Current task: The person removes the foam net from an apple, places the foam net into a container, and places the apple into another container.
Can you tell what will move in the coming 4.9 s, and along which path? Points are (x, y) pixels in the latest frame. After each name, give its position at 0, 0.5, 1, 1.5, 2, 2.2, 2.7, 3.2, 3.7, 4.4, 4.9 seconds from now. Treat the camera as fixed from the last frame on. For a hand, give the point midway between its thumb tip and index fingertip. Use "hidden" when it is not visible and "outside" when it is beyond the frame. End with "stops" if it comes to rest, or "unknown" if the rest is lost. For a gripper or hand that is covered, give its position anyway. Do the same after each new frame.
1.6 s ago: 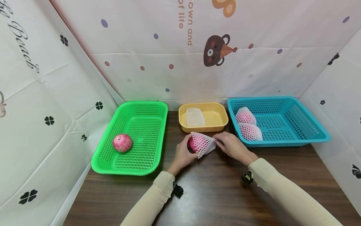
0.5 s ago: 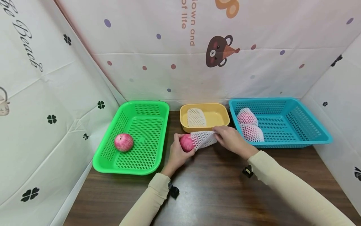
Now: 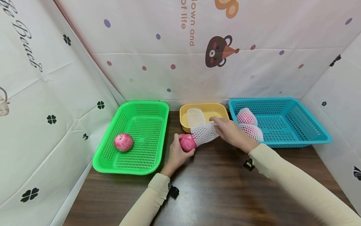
white foam net: (205, 134) (206, 122) (209, 106) (211, 111) (210, 113) (211, 113) (212, 114) stops
right hand: (213, 125) (216, 119) (219, 109) (218, 113) (216, 118) (215, 122) (210, 119) (211, 119) (211, 118) (207, 122) (207, 123)

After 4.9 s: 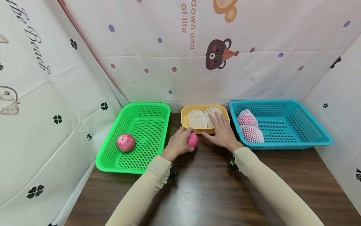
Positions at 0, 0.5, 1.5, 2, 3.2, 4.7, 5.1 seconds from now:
pink-red apple: (192, 139) (187, 134) (166, 121) (155, 118) (138, 120) (135, 127) (135, 128)
left hand: (195, 141) (190, 135) (168, 121) (157, 118) (139, 120) (134, 128) (134, 128)
right hand: (208, 124) (202, 129) (184, 137) (173, 142) (158, 148) (158, 150) unknown

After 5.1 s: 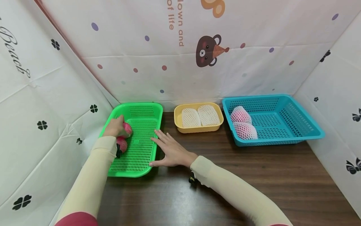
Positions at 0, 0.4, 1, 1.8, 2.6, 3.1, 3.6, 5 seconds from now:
left hand: (126, 130) (126, 130) (126, 130) (127, 127) (148, 104) (165, 102) unknown

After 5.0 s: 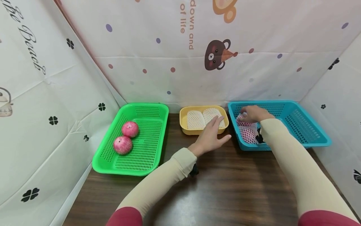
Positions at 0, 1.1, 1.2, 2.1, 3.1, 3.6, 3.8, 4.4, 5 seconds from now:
apple in white foam net: (244, 118) (246, 120) (246, 120) hidden (247, 113) (246, 108) (245, 107) (245, 105) (243, 104)
left hand: (229, 126) (245, 134) (245, 135) (245, 136) (246, 136) (246, 136) (246, 136) (238, 130) (225, 128)
right hand: (242, 117) (249, 117) (249, 117) unknown

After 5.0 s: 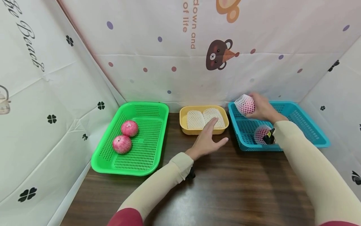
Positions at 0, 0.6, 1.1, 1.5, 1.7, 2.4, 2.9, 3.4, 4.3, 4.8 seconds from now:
apple in white foam net: (245, 105) (243, 105) (239, 107) (236, 109) (234, 110) (225, 116) (218, 121) (212, 127) (202, 137) (198, 140)
left hand: (225, 128) (213, 125) (205, 127) (199, 128) (197, 128) (193, 130) (191, 131) (190, 133) (186, 133) (184, 133)
right hand: (249, 105) (247, 105) (243, 108) (240, 110) (238, 111) (227, 116) (221, 121) (215, 127) (205, 137) (200, 140)

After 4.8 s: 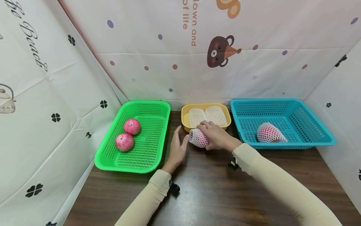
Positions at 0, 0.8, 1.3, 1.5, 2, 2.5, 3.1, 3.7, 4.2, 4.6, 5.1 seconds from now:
apple in white foam net: (199, 137) (196, 140) (197, 140) (197, 140) (198, 140) (199, 140) (202, 140) (205, 142) (208, 144) stops
left hand: (185, 131) (184, 131) (185, 131) (184, 131) (184, 132) (186, 135) (193, 138) (200, 141) (207, 145) (209, 143) (206, 143)
right hand: (202, 138) (199, 141) (200, 141) (199, 141) (199, 141) (202, 140) (208, 141) (212, 142) (214, 144) stops

